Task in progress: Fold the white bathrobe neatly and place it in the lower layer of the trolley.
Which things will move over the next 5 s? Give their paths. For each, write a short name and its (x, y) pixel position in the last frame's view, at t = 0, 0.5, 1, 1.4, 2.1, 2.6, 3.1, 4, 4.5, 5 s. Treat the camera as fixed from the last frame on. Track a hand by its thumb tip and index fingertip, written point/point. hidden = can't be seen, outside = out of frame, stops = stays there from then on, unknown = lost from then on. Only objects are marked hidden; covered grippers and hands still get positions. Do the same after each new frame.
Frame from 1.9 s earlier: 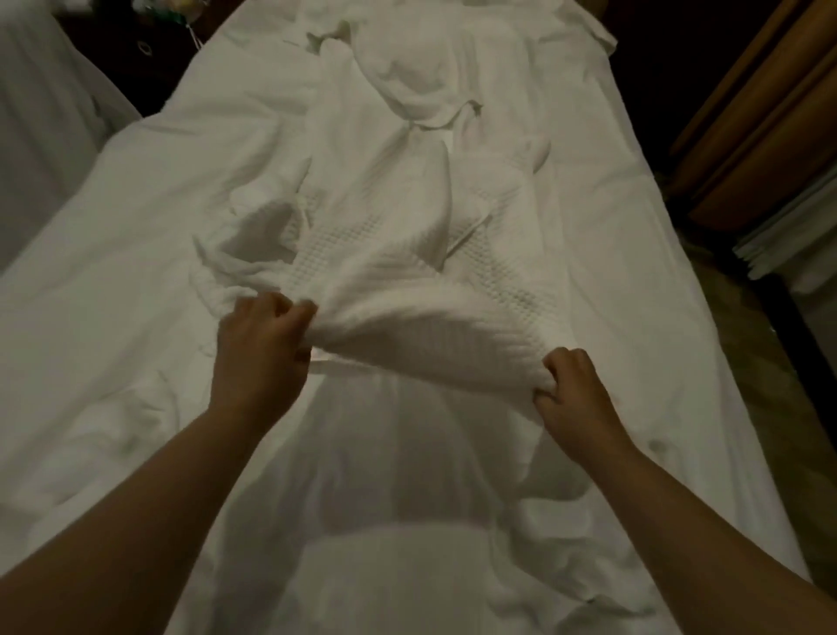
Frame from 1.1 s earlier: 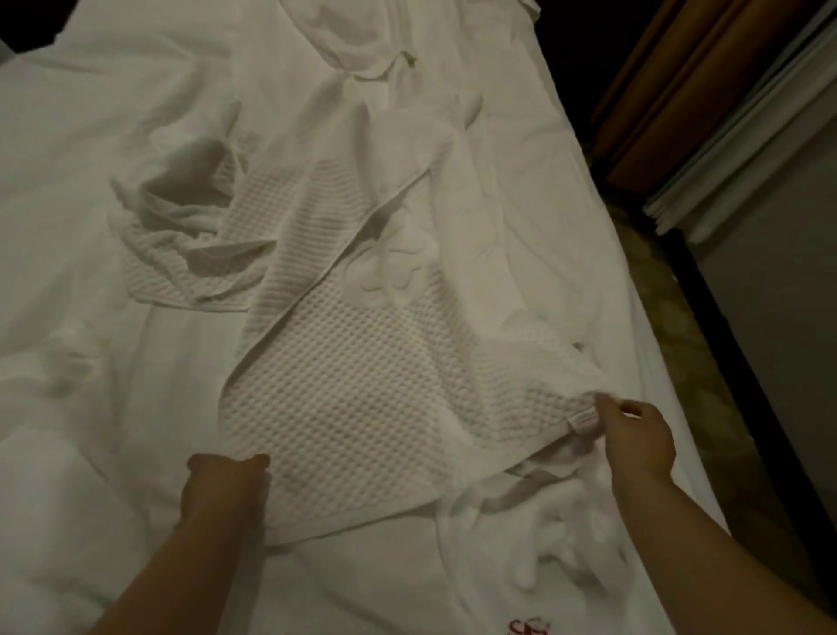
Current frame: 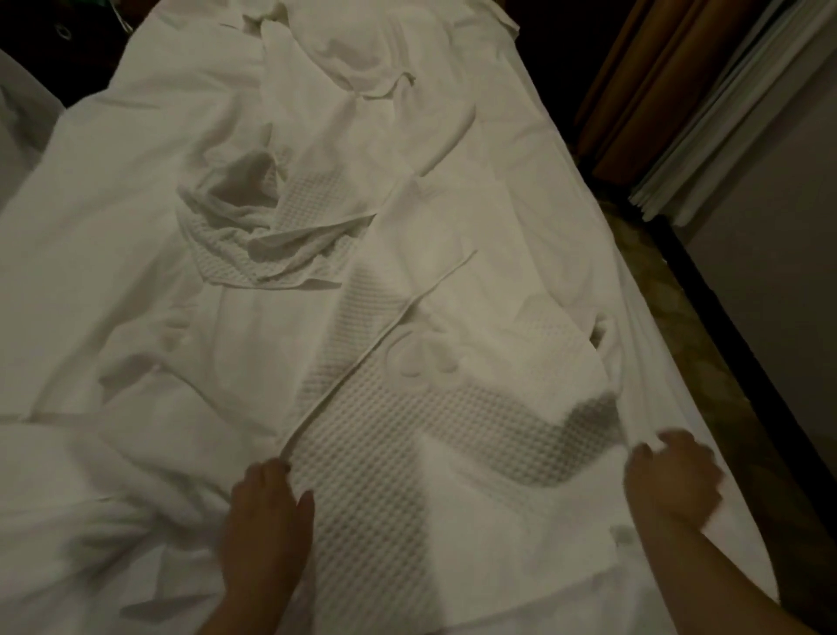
white quilted towel with embossed flower: (438, 393) (437, 337) (399, 287) (409, 306) (422, 381) (421, 361) (429, 376) (421, 344) (394, 288) (390, 309)
left hand: (307, 515)/(284, 488) (432, 289)/(412, 260) (289, 216)/(277, 220) (325, 331)/(311, 309) outside/(341, 575) (286, 541)/(281, 539) (301, 572)/(293, 590) (273, 280)/(255, 298) (259, 203)/(251, 211) (369, 303)/(356, 294)
right hand: (642, 450)/(660, 442) (457, 253)/(469, 261) (355, 149)/(352, 153) (352, 305)/(348, 290) (436, 611)/(437, 537) (594, 541)/(582, 509) (648, 533)/(632, 522) (600, 270)/(591, 260) (506, 197)/(500, 192) (429, 269)/(427, 257)

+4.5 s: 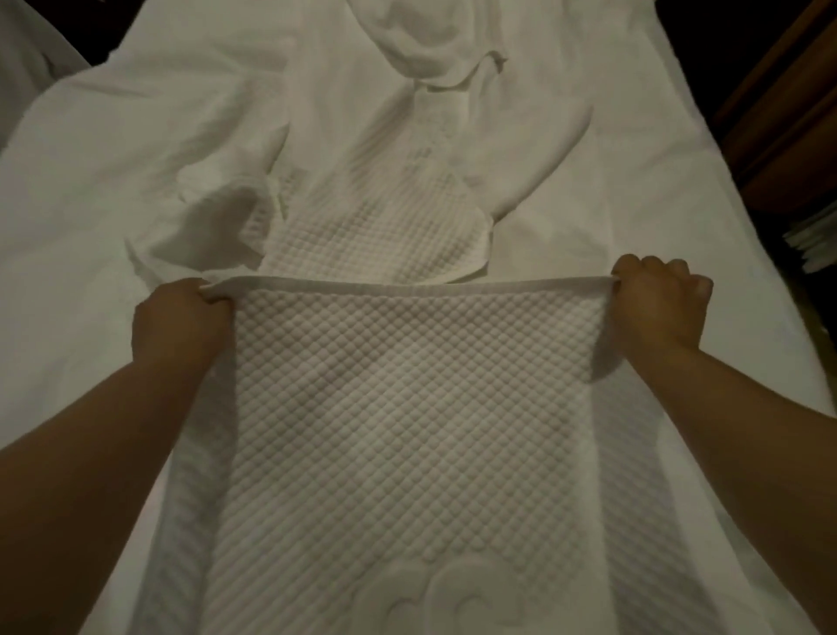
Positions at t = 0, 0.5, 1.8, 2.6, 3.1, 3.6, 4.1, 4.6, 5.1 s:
white quilted towel with embossed flower: (418, 452) (409, 474) (400, 488) (390, 492) (295, 495) (282, 500) (296, 489) (305, 481) (283, 498)
left hand: (213, 285)/(207, 290) (375, 464)/(364, 424) outside/(696, 596) outside outside outside outside (246, 598)/(229, 524) outside
right hand: (643, 298)/(632, 283) (486, 423)/(485, 374) (652, 484)/(654, 492) (592, 342)/(600, 351) (248, 284)/(270, 286) (289, 414)/(284, 366) (275, 269)/(284, 270) (326, 567)/(318, 504) outside/(393, 629)

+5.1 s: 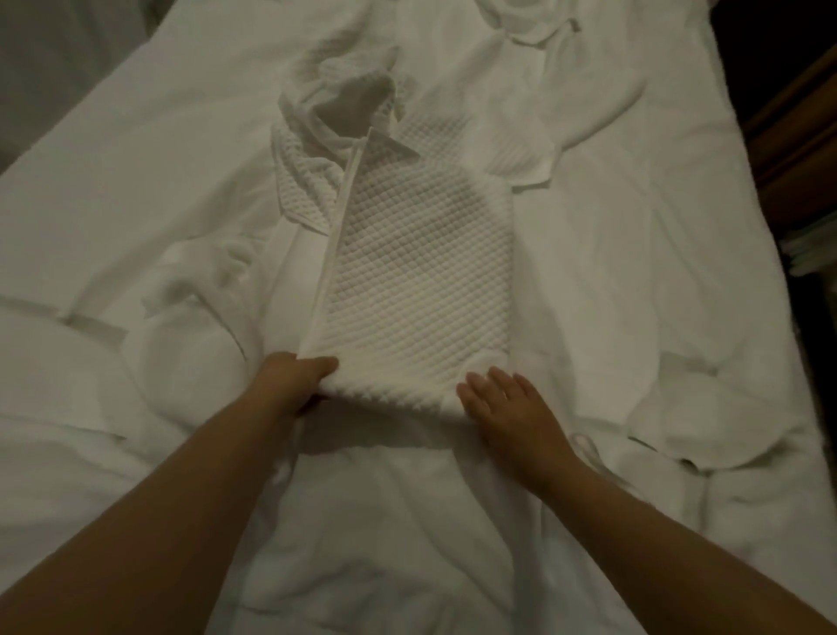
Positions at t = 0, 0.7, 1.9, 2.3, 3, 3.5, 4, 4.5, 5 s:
white quilted towel with embossed flower: (412, 281) (435, 356) (441, 324) (433, 327) (394, 365) (388, 386) (404, 386) outside hidden
left hand: (337, 360)/(324, 368) (322, 372)/(336, 365) (461, 293)/(453, 252) (456, 290)/(437, 249) (335, 341)/(345, 344) (377, 384)/(290, 356) (376, 408)/(386, 376) outside unknown
right hand: (485, 415)/(470, 387) (553, 397)/(546, 360) (468, 294)/(474, 260) (497, 291)/(525, 305) (412, 506)/(404, 489) (399, 372)/(403, 311) (428, 349)/(411, 302) outside unknown

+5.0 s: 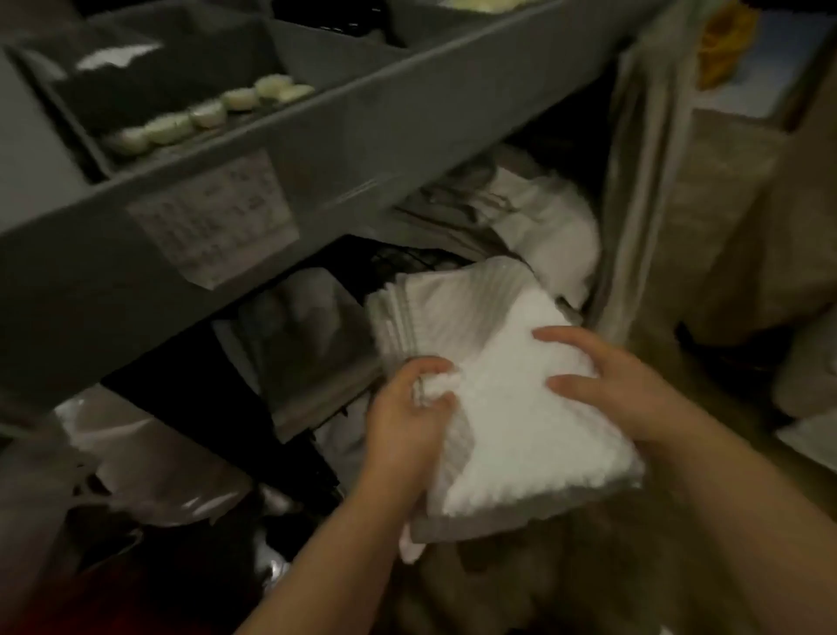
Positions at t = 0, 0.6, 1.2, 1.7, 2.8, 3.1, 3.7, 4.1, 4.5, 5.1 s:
white quilted towel with embossed flower: (504, 393) (318, 332) (312, 331) (312, 330) hidden hidden hidden hidden hidden hidden
left hand: (449, 392)/(460, 374) (297, 331)/(267, 309) (321, 402)/(318, 350) (310, 362)/(300, 345) (597, 473)/(622, 448) unknown
right hand: (541, 373)/(531, 331) (352, 301)/(337, 277) (313, 299)/(335, 274) (318, 290)/(333, 264) (758, 473)/(768, 431) unknown

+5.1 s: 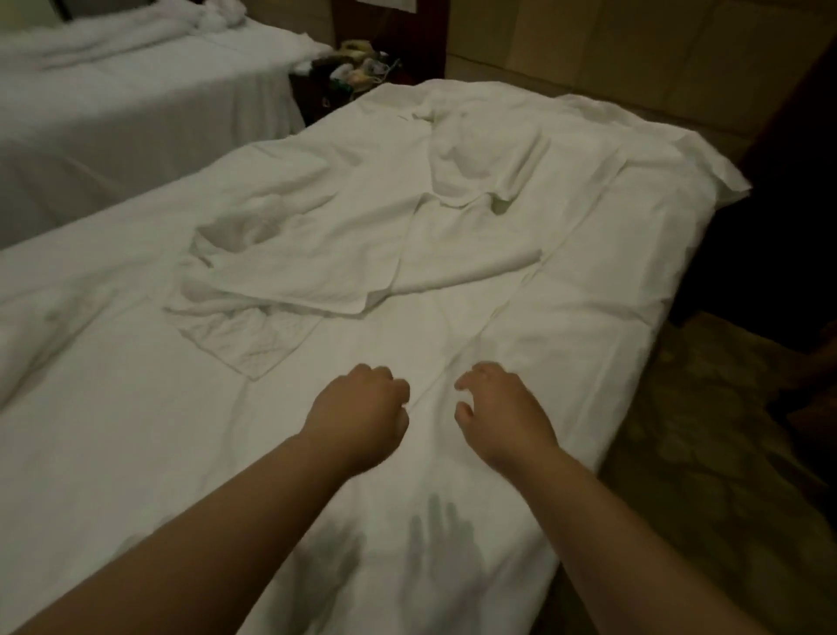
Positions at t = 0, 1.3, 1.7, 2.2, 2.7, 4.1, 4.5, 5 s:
white quilted towel with embossed flower: (347, 229) (384, 277) (434, 308) (446, 327) (438, 332) (403, 297) (401, 295) (412, 295)
left hand: (405, 393)/(406, 385) (440, 298)/(435, 305) (567, 348)/(557, 361) (372, 307)/(348, 301) (420, 239)/(410, 247) (363, 139)/(354, 142) (363, 268)/(339, 252) (366, 355)/(332, 363)
right hand: (457, 391)/(453, 370) (448, 293)/(441, 302) (550, 361)/(552, 348) (522, 269)/(527, 267) (485, 205)/(485, 199) (457, 123)/(451, 113) (445, 247)/(434, 246) (480, 361)/(472, 345)

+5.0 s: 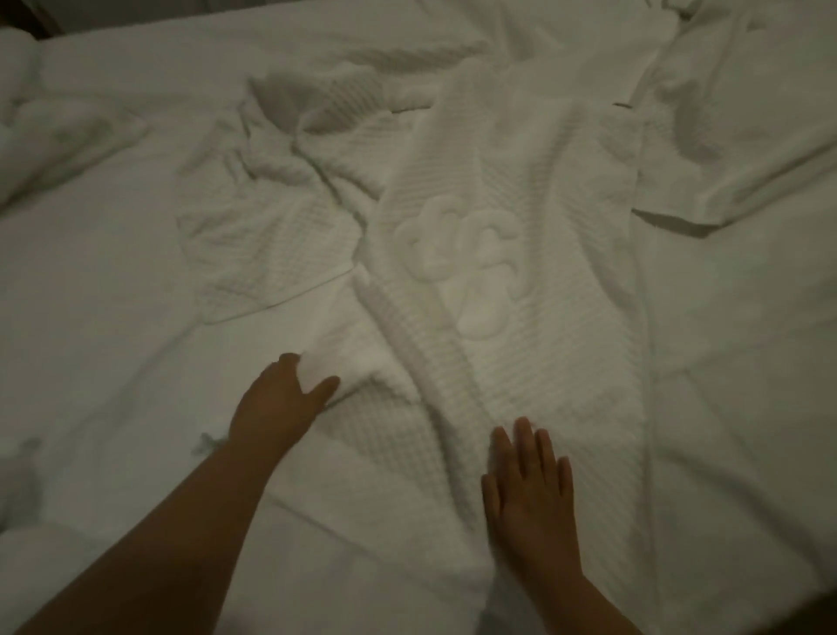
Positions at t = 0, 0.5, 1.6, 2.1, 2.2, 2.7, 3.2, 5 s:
white quilted towel with embossed flower: (471, 308) (472, 357) (480, 468) (468, 443) (472, 428) (482, 460) (505, 494) (508, 290)
left hand: (338, 377)/(301, 356) (243, 443)/(226, 448) (301, 481)/(300, 516) (221, 472)/(231, 466) (227, 523)/(219, 516) outside/(227, 631) outside (452, 179)/(452, 218)
right hand: (487, 479)/(500, 438) (642, 612)/(645, 622) outside/(300, 601) outside/(350, 588) outside/(365, 607) outside outside (662, 208)/(667, 197)

